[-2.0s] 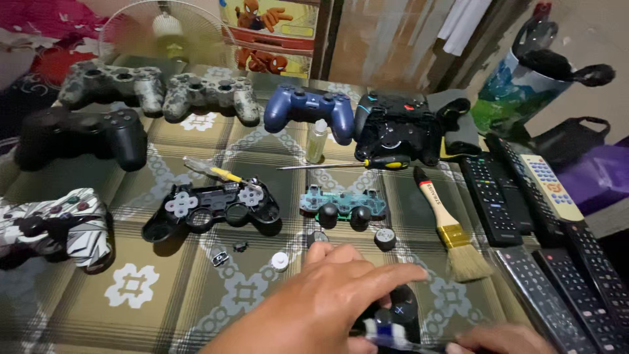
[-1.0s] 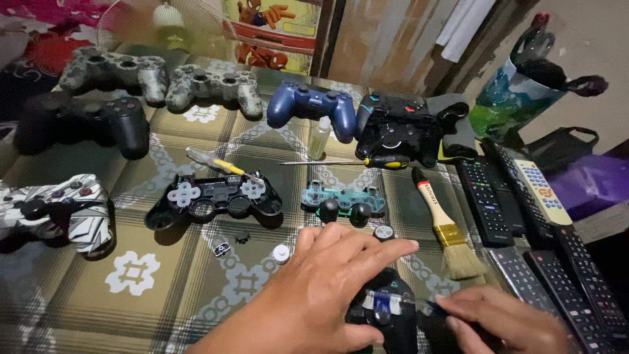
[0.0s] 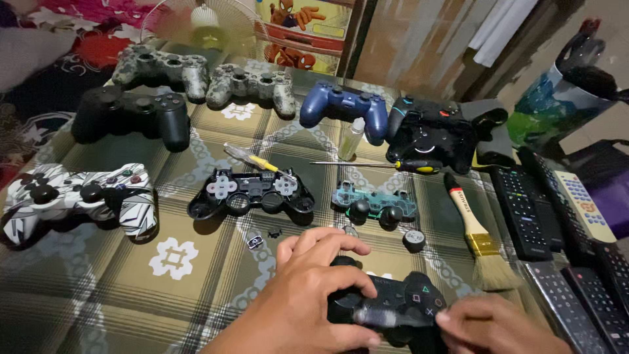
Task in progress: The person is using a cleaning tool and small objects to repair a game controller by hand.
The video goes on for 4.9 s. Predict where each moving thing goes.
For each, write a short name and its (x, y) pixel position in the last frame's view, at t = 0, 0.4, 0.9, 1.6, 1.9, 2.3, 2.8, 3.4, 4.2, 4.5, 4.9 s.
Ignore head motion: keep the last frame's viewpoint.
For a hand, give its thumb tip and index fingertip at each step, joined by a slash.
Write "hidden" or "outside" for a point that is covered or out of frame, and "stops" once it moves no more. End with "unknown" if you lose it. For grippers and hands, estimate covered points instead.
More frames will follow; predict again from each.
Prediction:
blue and clear toothbrush: (418, 319) (419, 305) (413, 320) (446, 308) (418, 302) (412, 299) (380, 338) (359, 340) (411, 326) (473, 298) (407, 275)
black game controller: (383, 303) (383, 303) (385, 304) (391, 310) (392, 306) (388, 307) (399, 305) (401, 312) (391, 316) (390, 310) (322, 288)
left hand: (367, 351)/(363, 301) (371, 348)/(364, 305) (369, 346)/(365, 302) (372, 343)/(365, 265) (374, 334)/(364, 251) (371, 327)/(365, 248) (371, 344)/(367, 309) (365, 341)/(370, 318) (356, 330)/(364, 271) (328, 302)/(343, 265) (268, 324)/(240, 246)
right hand: (437, 306)/(462, 339) (443, 316)/(458, 340) (453, 331)/(444, 321) (475, 338)/(475, 318) (450, 324)/(444, 302) (443, 318)/(439, 306) outside/(403, 334) outside/(371, 340) (382, 326)/(376, 297) (382, 310)/(388, 275) (348, 292)/(374, 247)

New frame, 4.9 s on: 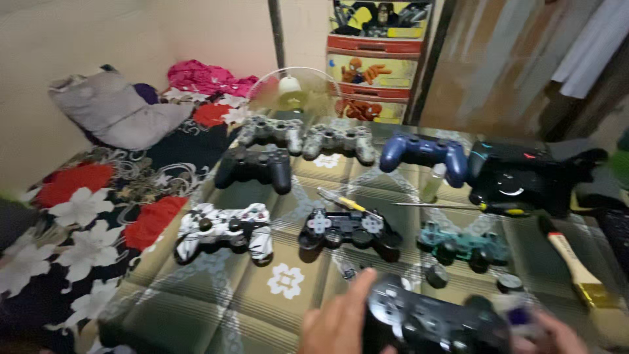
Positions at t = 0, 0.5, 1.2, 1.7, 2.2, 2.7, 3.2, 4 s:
blue and clear toothbrush: (526, 326) (282, 280) (385, 237) (528, 232) (583, 234) (628, 353) outside outside
black game controller: (432, 325) (245, 289) (242, 263) stops
black game controller: (254, 166) (254, 166) (254, 166) (267, 170) (282, 145) (498, 353) outside outside
left hand: (384, 349)/(360, 274) (220, 311)/(184, 255) (211, 238)/(194, 192) (259, 188)/(268, 153) (277, 170)/(281, 128) outside/(494, 321) outside/(533, 350) outside
right hand: (457, 334)/(482, 292) (274, 311)/(309, 255) (365, 262)/(385, 235) (512, 253)/(528, 245) (575, 262)/(577, 251) outside outside outside

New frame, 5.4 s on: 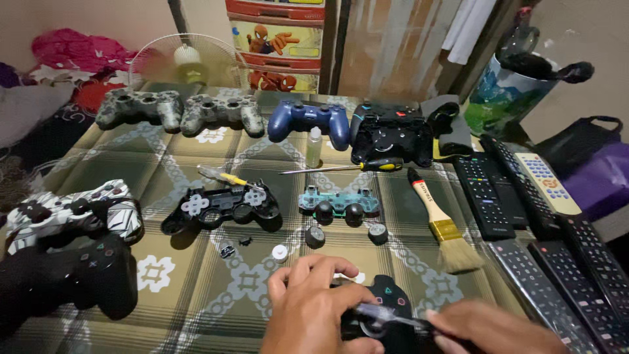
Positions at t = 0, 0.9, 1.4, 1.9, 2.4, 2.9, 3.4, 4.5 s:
blue and clear toothbrush: (411, 322) (427, 330) (425, 337) (418, 337) (409, 331) (418, 322) (424, 324) (406, 335)
right hand: (442, 328)/(450, 332) (454, 339)/(448, 323) (452, 335)/(462, 345) (452, 328)/(458, 339) (443, 336)/(444, 340) (451, 342)/(440, 317) (452, 342)/(442, 318) (445, 352)/(437, 336)

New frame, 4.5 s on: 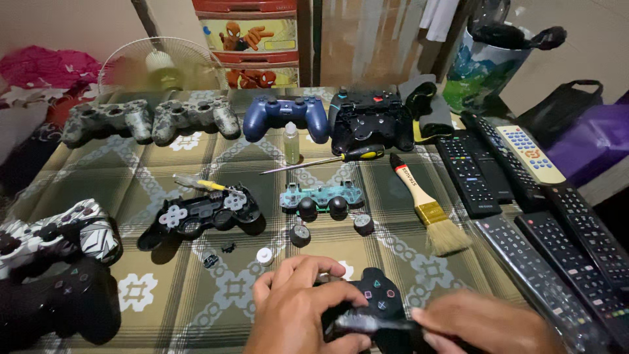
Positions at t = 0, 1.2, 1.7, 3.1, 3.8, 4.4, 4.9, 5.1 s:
blue and clear toothbrush: (398, 326) (439, 313) (409, 330) hidden (413, 313) (422, 313) (433, 339) (409, 331)
black game controller: (358, 303) (358, 307) (356, 305) (344, 282) (348, 292) stops
left hand: outside/(357, 311) (372, 349)/(354, 298) (370, 334)/(352, 311) (340, 300)/(342, 295) (366, 329)/(348, 290) (366, 329)/(352, 295) (366, 342)/(358, 292) (362, 332)/(357, 295)
right hand: (437, 339)/(428, 324) (458, 327)/(455, 306) outside/(431, 342) unknown

